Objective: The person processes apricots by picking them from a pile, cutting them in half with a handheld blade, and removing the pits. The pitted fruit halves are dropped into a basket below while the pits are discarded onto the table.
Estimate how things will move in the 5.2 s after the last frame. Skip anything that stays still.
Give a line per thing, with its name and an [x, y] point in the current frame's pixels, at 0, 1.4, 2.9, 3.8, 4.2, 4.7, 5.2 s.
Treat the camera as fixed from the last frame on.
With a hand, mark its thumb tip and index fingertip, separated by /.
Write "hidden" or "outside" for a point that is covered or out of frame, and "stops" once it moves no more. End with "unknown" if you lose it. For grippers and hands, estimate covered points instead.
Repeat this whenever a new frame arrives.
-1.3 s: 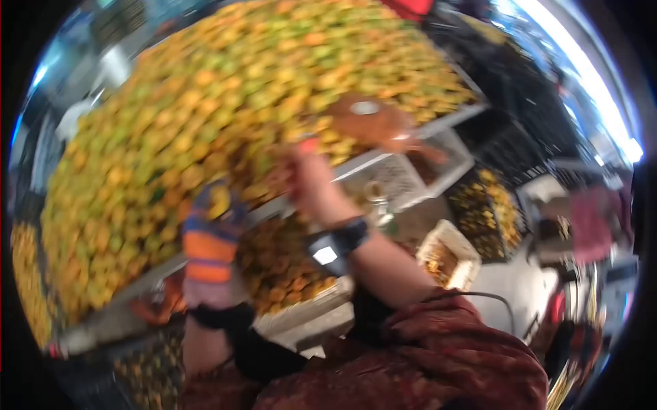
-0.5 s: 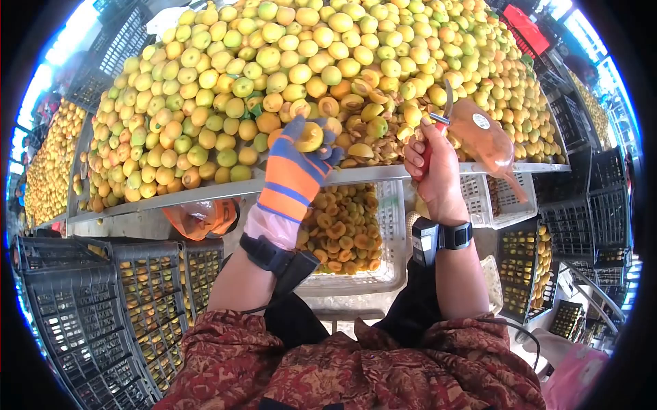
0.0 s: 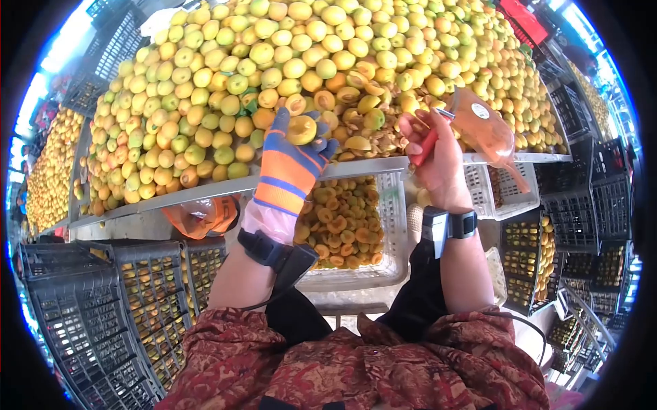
red-handled curved knife: [441, 115] [470, 115] [440, 110] [371, 135] [380, 139] [362, 131] [452, 112]
yellow apricot half: [301, 130] [365, 193] hidden hidden hidden hidden hidden
yellow apricot half: hidden [293, 141] hidden hidden hidden hidden [359, 160]
left hand: [282, 109]/[312, 116] [365, 172]/[378, 180] [302, 140]/[283, 126] [331, 128]/[338, 123] [335, 134]/[348, 130] [333, 128]/[358, 126] [337, 129]/[365, 141]
right hand: [434, 112]/[420, 114] [458, 112]/[446, 109] [418, 111]/[413, 113] [365, 151]/[377, 149] [373, 145]/[375, 149] [356, 130]/[353, 139] [435, 93]/[426, 130]

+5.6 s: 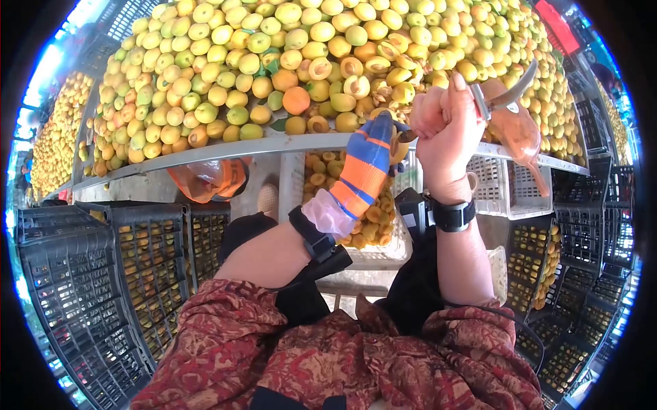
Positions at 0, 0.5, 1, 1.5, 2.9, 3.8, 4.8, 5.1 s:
red-handled curved knife: [483, 102] [486, 93] [488, 103] [499, 105] [443, 118] [464, 104] [431, 98] [422, 103]
yellow apricot half: [396, 143] [393, 124] [379, 127] [393, 143] [379, 140] [380, 128] [382, 159] hidden
left hand: [383, 114]/[397, 128] [391, 130]/[395, 116] [380, 100]/[402, 120] [385, 109]/[397, 130] [365, 111]/[386, 123] [369, 113]/[380, 114] [382, 123]/[391, 143] [366, 115]/[381, 115]
right hand: [457, 79]/[446, 118] [475, 83]/[446, 116] [484, 88]/[464, 110] [487, 81]/[468, 115] [427, 90]/[411, 121] [458, 81]/[436, 109] [397, 89]/[398, 120] [398, 88]/[405, 106]

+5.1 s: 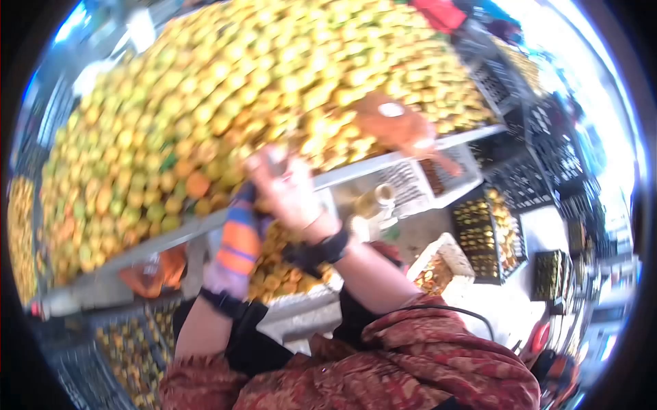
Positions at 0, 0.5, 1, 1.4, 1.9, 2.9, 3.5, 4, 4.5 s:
red-handled curved knife: [275, 164] [265, 171] [276, 161] [312, 143] [310, 144] [244, 177] [266, 161] [252, 155] [244, 169]
yellow apricot half: hidden hidden hidden [269, 213] [262, 207] [238, 198] [240, 194] [236, 193] [227, 167]
left hand: [250, 182]/[265, 177] [259, 182]/[271, 182] [258, 188]/[272, 194] [253, 185]/[270, 191] [291, 218]/[290, 203] [222, 172]/[247, 172] [244, 182]/[247, 166] [218, 171]/[236, 165] [230, 173]/[228, 171]
right hand: [249, 162]/[263, 173] [244, 161]/[267, 179] [254, 153]/[262, 173] [302, 128]/[290, 160] [294, 127]/[289, 170] [243, 191]/[253, 181] [247, 175]/[254, 188] [236, 169]/[242, 179] [234, 175]/[243, 171]

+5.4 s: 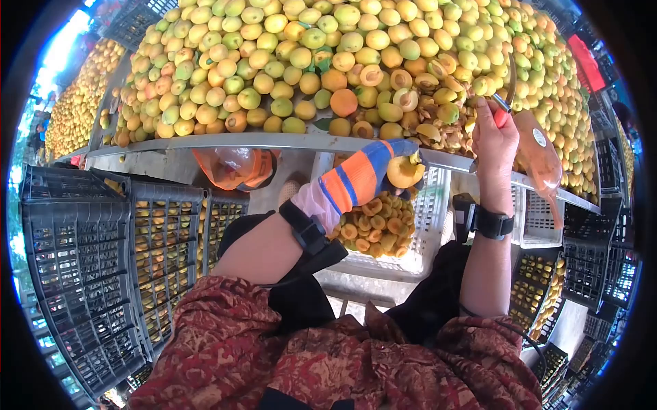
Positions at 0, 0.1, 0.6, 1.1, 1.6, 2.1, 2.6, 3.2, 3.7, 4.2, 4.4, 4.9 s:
red-handled curved knife: [502, 105] [503, 105] [487, 106] [472, 102] [447, 102] [523, 125] [505, 117] [498, 122] [495, 110] [399, 122] [400, 127] [394, 127]
orange apricot half: hidden hidden hidden hidden [373, 108] [416, 144] [424, 159] [411, 145] [417, 150] [391, 144] [390, 146] [380, 141]
left hand: [413, 148]/[423, 167] [409, 145]/[421, 165] [342, 116]/[328, 117] [359, 130]/[343, 113] [370, 91]/[372, 96] [408, 105]/[426, 137] [427, 114]/[423, 142] [394, 110]/[408, 127] [431, 155]/[432, 146] [380, 101]/[392, 114] [377, 106]/[392, 120] [366, 107]/[380, 121]
right hand: [481, 101]/[477, 106] [481, 102]/[476, 109] [467, 100]/[469, 106] [449, 97]/[452, 101] [426, 99]/[423, 114] [516, 102]/[499, 130] [491, 95]/[476, 132] [491, 100]/[469, 127] [477, 89]/[464, 127] [391, 134]/[402, 125] [391, 138]/[403, 129] [379, 143]/[387, 136]

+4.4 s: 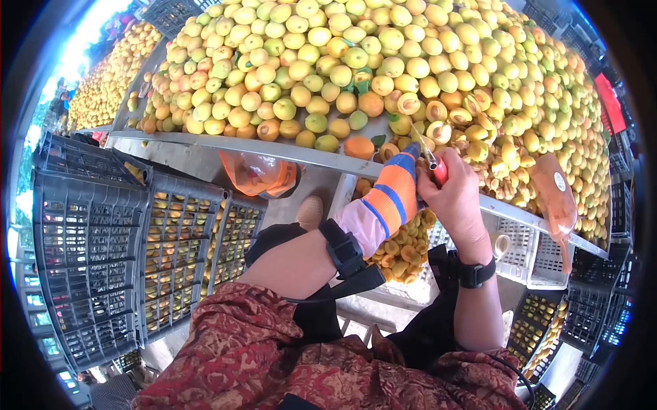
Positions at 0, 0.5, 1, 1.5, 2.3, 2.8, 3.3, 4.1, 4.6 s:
red-handled curved knife: [433, 162] [428, 162] [489, 135] [475, 138] [474, 143] [458, 157] [448, 165] [449, 169] [443, 168]
whole yellow-green apricot: [316, 123] [316, 123] [316, 123] [352, 125] [427, 136] [410, 124] [403, 125] [402, 127] [413, 131]
left hand: [413, 138]/[425, 153] [402, 137]/[413, 152] [436, 211]/[427, 199] [333, 129]/[329, 107] [429, 138]/[431, 118] [427, 142]/[416, 103] [410, 145]/[411, 104] [407, 153]/[413, 110] [424, 152]/[425, 120]
right hand: [423, 172]/[436, 164] [411, 176]/[420, 169] [468, 134]/[489, 130] [454, 140]/[464, 139] [451, 147]/[456, 120] [449, 160]/[454, 176] [444, 169]/[442, 188] [442, 172]/[444, 189] [433, 173]/[436, 193]

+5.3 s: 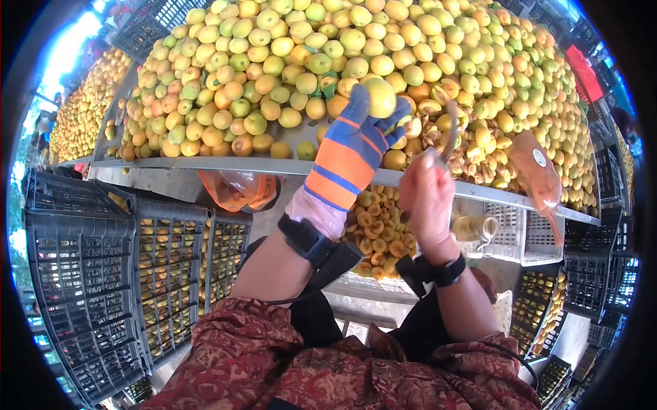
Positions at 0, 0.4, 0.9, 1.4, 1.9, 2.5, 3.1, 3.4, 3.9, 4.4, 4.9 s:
red-handled curved knife: [443, 156] [455, 139] [412, 160] [406, 162] [416, 156] [426, 161] [427, 151] [470, 137] [454, 136] [438, 147] [442, 156]
whole yellow-green apricot: [377, 98] [425, 133] [374, 122] [374, 124] [406, 128] [411, 130] [423, 129] [415, 124] [433, 148] [424, 157] [423, 157]
left hand: [352, 90]/[388, 90] [402, 118]/[418, 115] [336, 96]/[375, 105] [342, 104]/[375, 110] [393, 122]/[407, 124] [408, 126]/[412, 112] [408, 119]/[424, 118] [392, 110]/[406, 108] [422, 127]/[435, 135] [411, 125]/[421, 127] [402, 117]/[422, 141]
right hand: [418, 158]/[402, 174] [418, 141]/[441, 132] [400, 168]/[404, 185] [391, 168]/[396, 186] [397, 155]/[394, 167] [431, 164]/[419, 192] [430, 158]/[419, 180] [464, 139]/[441, 155] [451, 144]/[439, 158] [408, 170]/[435, 147] [410, 161]/[429, 154]

